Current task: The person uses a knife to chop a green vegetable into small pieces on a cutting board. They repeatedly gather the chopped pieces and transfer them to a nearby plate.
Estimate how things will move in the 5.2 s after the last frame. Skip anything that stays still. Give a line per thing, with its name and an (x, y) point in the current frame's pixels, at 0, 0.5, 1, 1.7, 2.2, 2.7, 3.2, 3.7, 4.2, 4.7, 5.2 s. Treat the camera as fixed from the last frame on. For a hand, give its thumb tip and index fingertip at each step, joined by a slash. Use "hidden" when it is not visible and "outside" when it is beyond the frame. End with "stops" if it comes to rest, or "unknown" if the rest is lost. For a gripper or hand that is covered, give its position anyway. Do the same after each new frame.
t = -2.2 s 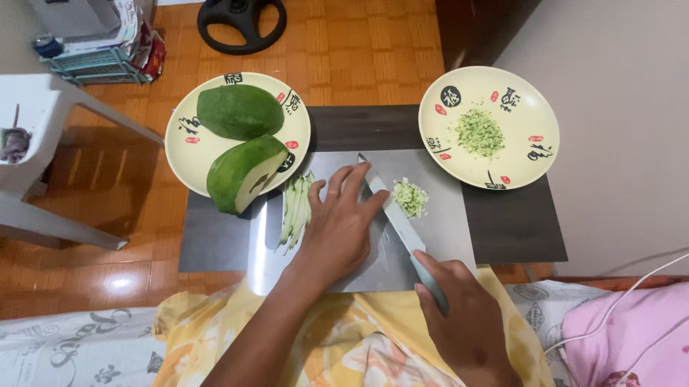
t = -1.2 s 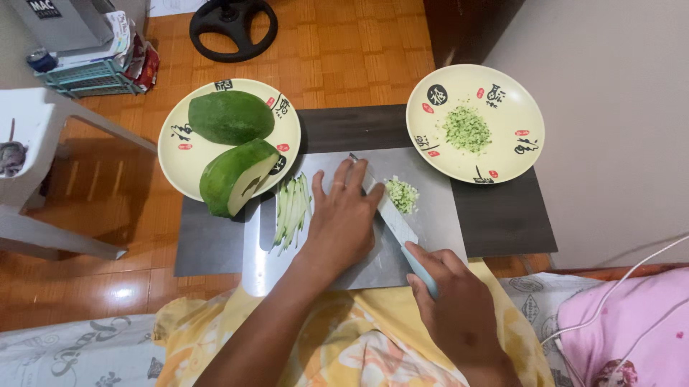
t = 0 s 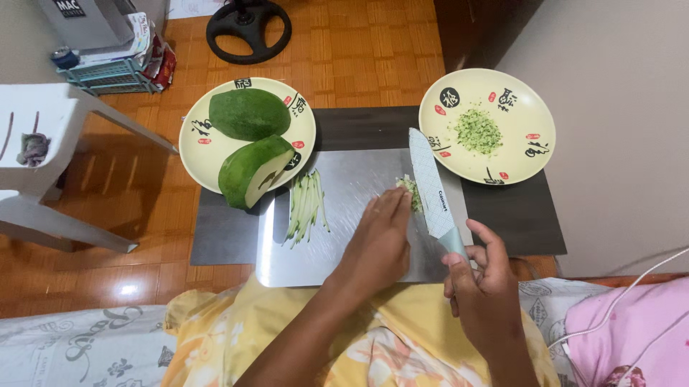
knife with light blue handle: (437, 210) (446, 208) (449, 206) (448, 205) (441, 207) (382, 219) (384, 215) (381, 221) (401, 220) stops
thin strip of green papaya: hidden hidden hidden hidden hidden hidden hidden (333, 199) (354, 215) (353, 212) (370, 205)
left hand: (399, 239)/(404, 194) (410, 195)/(408, 183) (413, 183)/(414, 173) (402, 188)/(416, 170) (400, 201)/(404, 191) (336, 215)/(317, 200) (313, 214)/(311, 207) (324, 206)/(319, 208) (333, 232)/(338, 224) (332, 225)/(341, 214) (362, 208)/(363, 206)
right hand: (451, 258)/(470, 226) (456, 256)/(469, 232) (457, 255)/(469, 230) (456, 256)/(469, 232) (446, 260)/(460, 230) (394, 270)/(406, 239) (396, 264)/(410, 236) (393, 265)/(407, 238) (415, 272)/(426, 241) (410, 269)/(423, 237) (412, 271)/(417, 237)

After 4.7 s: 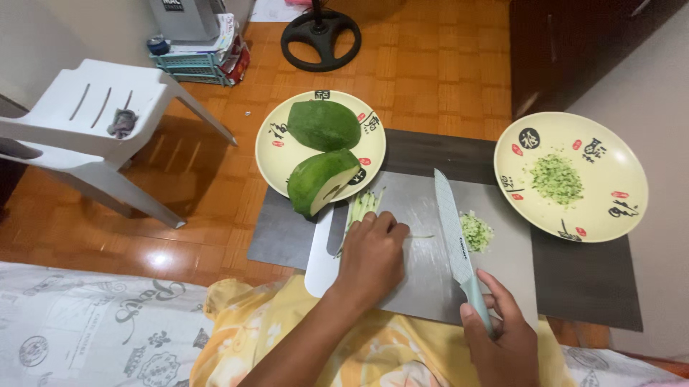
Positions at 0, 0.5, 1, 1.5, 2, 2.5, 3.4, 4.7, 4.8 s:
knife with light blue handle: (459, 254) (461, 257) (450, 264) (445, 253) (447, 259) (445, 260) (449, 254) (445, 252) (444, 248)
thin strip of green papaya: (416, 236) (433, 232) (430, 230) (430, 230) (428, 231) (428, 230) hidden hidden hidden
left hand: (393, 245)/(403, 235) (424, 233)/(425, 232) (422, 230)/(422, 229) (420, 231)/(423, 229) (420, 234)/(420, 231) (420, 232)/(422, 230) (421, 221)/(424, 222) stops
right hand: (464, 306)/(480, 274) (467, 308)/(475, 274) (462, 318)/(469, 277) (453, 304)/(460, 266) (454, 309)/(462, 270) (454, 311)/(461, 269) (456, 304)/(464, 267) (454, 300)/(458, 261) (451, 298)/(457, 260)

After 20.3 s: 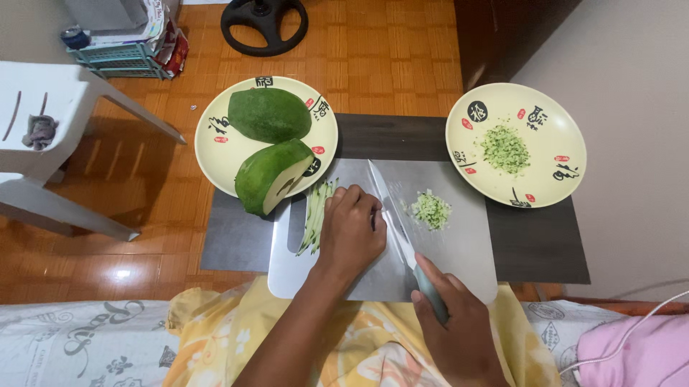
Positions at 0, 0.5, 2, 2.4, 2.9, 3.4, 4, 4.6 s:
knife with light blue handle: (406, 242) (402, 237) (397, 236) (422, 241) (402, 245) stops
right hand: (416, 295)/(418, 252) (413, 289)/(415, 247) (407, 291)/(410, 247) (428, 293)/(437, 254) (414, 298)/(417, 255) (411, 286)/(416, 247) stops

